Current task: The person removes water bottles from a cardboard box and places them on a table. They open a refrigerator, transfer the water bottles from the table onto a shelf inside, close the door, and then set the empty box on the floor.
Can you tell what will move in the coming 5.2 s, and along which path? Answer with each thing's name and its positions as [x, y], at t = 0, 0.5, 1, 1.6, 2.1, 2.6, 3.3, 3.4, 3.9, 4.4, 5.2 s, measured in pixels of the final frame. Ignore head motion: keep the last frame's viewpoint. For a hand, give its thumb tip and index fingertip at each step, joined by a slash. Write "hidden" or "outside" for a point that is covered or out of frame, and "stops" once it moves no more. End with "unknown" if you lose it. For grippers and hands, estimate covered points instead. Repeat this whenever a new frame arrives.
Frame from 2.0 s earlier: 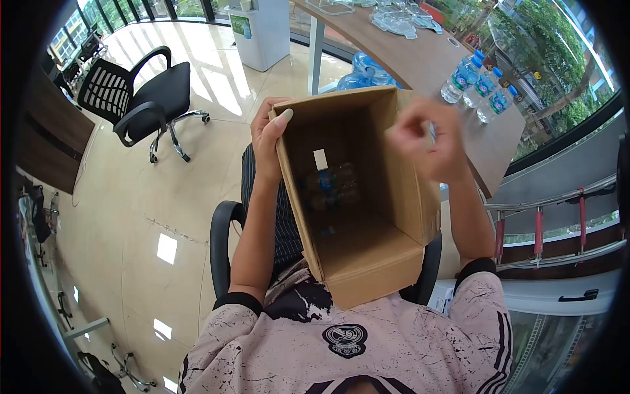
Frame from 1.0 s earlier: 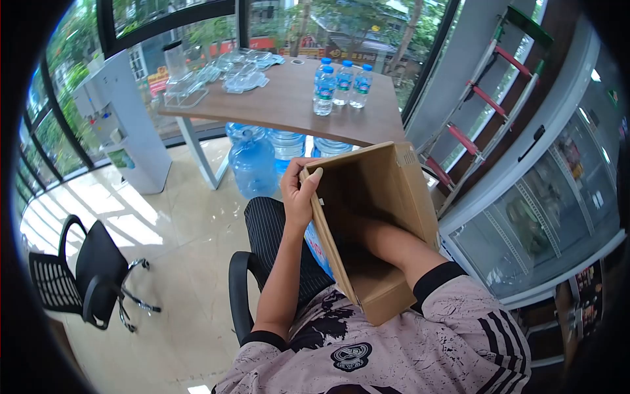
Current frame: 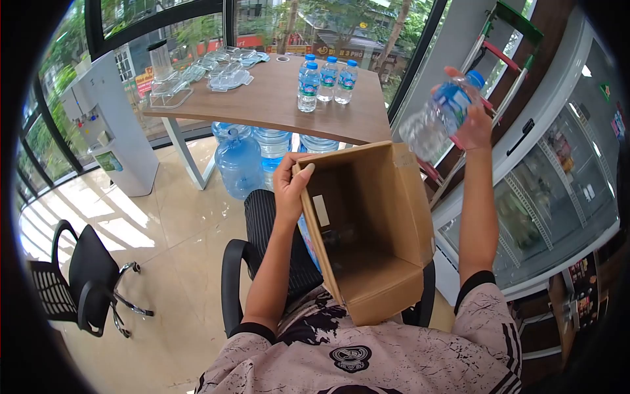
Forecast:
open cardboard box: [364, 229] [315, 228] [281, 241] [275, 241] [313, 221] [374, 236] [388, 234] [382, 231] [324, 208] [250, 236] [189, 263]
small blue-capped water bottle: [441, 116] [364, 104] [336, 96] [329, 90] stops
small blue-capped water bottle: [340, 237] [340, 237] [340, 237] [340, 237] [340, 237] hidden hidden hidden [331, 237] [396, 102] [356, 96]
left hand: [309, 167]/[311, 160] [240, 203]/[241, 188] [207, 261]/[206, 235] [201, 250]/[201, 231] [233, 189]/[236, 177] [331, 161]/[334, 155] [357, 168]/[360, 158] [349, 166]/[351, 158] [261, 170]/[264, 166] [174, 264]/[169, 258] [152, 294]/[150, 293]
right hand: [467, 114]/[445, 76] [363, 94]/[373, 87] [327, 109]/[344, 93] [323, 113]/[338, 102] [343, 107]/[356, 109] [375, 232]/[377, 223] [350, 255]/[346, 249] [349, 255]/[344, 248] [339, 243]/[320, 230] [399, 103]/[390, 72] [346, 111]/[362, 95]

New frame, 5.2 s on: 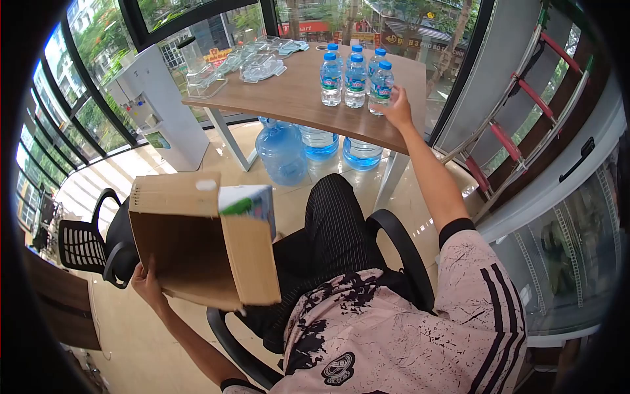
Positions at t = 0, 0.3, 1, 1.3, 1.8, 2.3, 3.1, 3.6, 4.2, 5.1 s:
open cardboard box: [202, 238] [185, 203] [205, 236] [209, 225] [227, 197] stops
glass refrigerator door: [566, 246] [566, 246] [566, 246] [566, 246] [566, 246] [566, 246] [581, 225] [592, 236] [595, 227] [546, 365]
left hand: [151, 257]/[151, 256] [152, 238]/[149, 242] [207, 263]/[207, 265] [213, 253]/[213, 255] [228, 225]/[228, 229] [231, 208]/[238, 214] [203, 221]/[207, 224] [185, 246]/[190, 247] [243, 229]/[241, 229] [334, 204]/[332, 200]
right hand: [372, 105]/[394, 88] [387, 123]/[408, 104] [431, 220]/[452, 210] [439, 240]/[458, 241] [446, 277]/[465, 283] [504, 244]/[518, 254] [553, 161]/[553, 161] [555, 168]/[558, 166] [554, 169]/[556, 170] [526, 368]/[513, 383]

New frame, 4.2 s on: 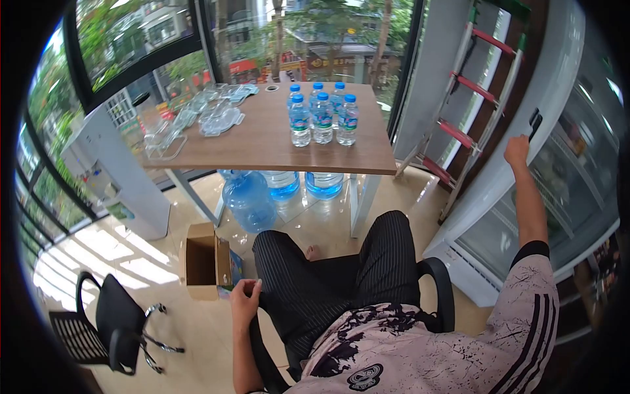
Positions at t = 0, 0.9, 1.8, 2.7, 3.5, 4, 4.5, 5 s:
glass refrigerator door: [559, 177] [564, 287] [556, 324] [555, 294] stops
small blue-capped water bottle: [323, 118] [323, 118] [323, 118] [323, 118] [323, 118] [323, 118] [323, 115] [483, 154]
small blue-capped water bottle: [348, 120] [348, 120] [348, 120] [348, 120] [344, 112] [409, 155] [447, 229] [475, 261]
left hand: [258, 284]/[254, 284] [337, 235]/[332, 233] [405, 239]/[403, 235] [367, 220]/[361, 219] [280, 248]/[273, 251] [306, 115]/[305, 108] [325, 97]/[324, 90] [482, 138]/[488, 132]
right hand: [511, 148]/[513, 148] [551, 292]/[548, 305] unknown

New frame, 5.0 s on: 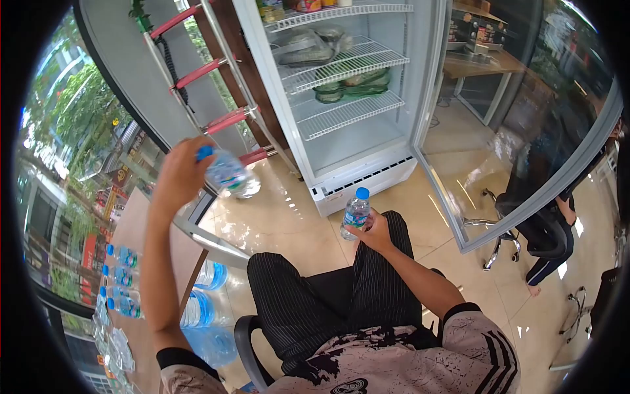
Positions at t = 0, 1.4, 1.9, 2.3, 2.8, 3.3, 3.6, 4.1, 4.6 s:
small blue-capped water bottle: [228, 171] [306, 94] hidden hidden hidden [312, 102] [312, 102] [312, 102] hidden
small blue-capped water bottle: [356, 214] [329, 101] [326, 99] [326, 99] [326, 99] [326, 99] [326, 99] hidden hidden
pair of small water bottles: [124, 303] [124, 303] [124, 303] [133, 307] [127, 304] [221, 185] [328, 131] [331, 105] [324, 107]
pair of small water bottles: [123, 267] [123, 267] [123, 267] [129, 269] [134, 261] [300, 170] [369, 126] [356, 101] [352, 105]
left hand: [211, 158]/[208, 144] [319, 101]/[319, 102] [141, 265]/[131, 261] [105, 279]/[104, 288] [115, 286]/[107, 287] [223, 177]/[211, 169] [335, 121]/[325, 114] [336, 105]/[333, 99] [334, 98]/[328, 93]
right hand: [348, 228]/[357, 215] [324, 116]/[336, 97] [204, 214]/[200, 195] [106, 270]/[102, 250] [114, 269]/[113, 251] [276, 161]/[287, 145] [357, 105]/[370, 101] [349, 83]/[363, 84] [343, 84]/[354, 88]

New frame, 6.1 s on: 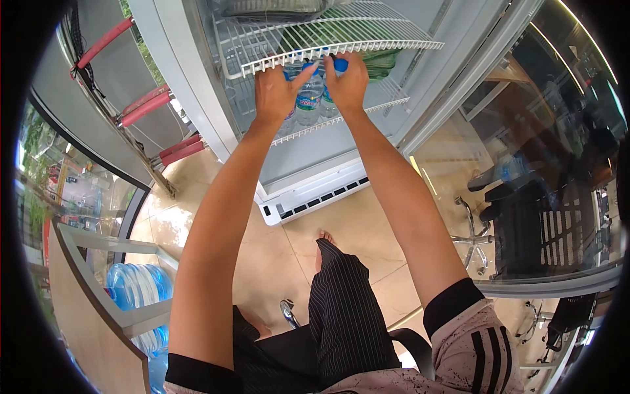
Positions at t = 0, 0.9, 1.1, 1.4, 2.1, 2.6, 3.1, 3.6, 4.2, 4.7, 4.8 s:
glass refrigerator door: [527, 167] [527, 167] [563, 135] [526, 128] [354, 24] [293, 57] hidden hidden [328, 30] stops
pair of small water bottles: [297, 98] [273, 104] stops
left hand: [314, 74]/[282, 66] [246, 304]/[233, 288] [221, 373]/[206, 362] outside outside outside outside outside outside unknown

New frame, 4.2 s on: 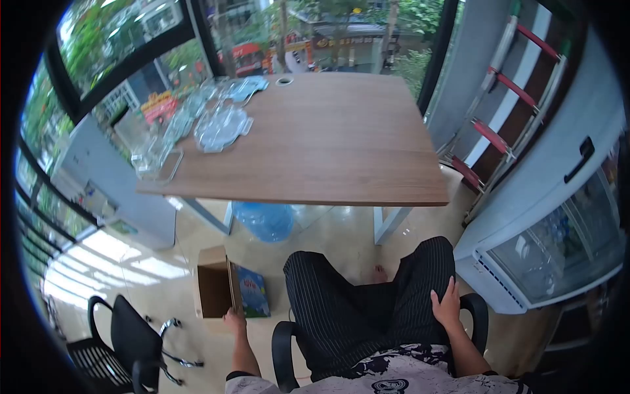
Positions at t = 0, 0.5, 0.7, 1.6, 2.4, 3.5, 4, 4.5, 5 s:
open cardboard box: [231, 288] [195, 264] [164, 245] [331, 311] [402, 274] [445, 295] [402, 309] [348, 292] [340, 298]
glass refrigerator door: [556, 227] [556, 227] [556, 227] [556, 227] [556, 227] [556, 227] [556, 227] [552, 210] [569, 199]
left hand: [239, 309]/[234, 311] [186, 308]/[180, 307] [165, 335]/[152, 331] [408, 368]/[401, 369] [447, 362]/[451, 363] [440, 245]/[445, 230] [357, 304]/[353, 280] [264, 312]/[259, 301] [256, 326]/[254, 319]
right hand: [433, 294]/[454, 277] [447, 302]/[466, 291] [445, 300]/[464, 288] [394, 329]/[422, 265] [480, 268]/[491, 229] [526, 249]/[522, 236] [547, 191]/[550, 188] [527, 185]/[530, 182] [539, 188]/[542, 181]

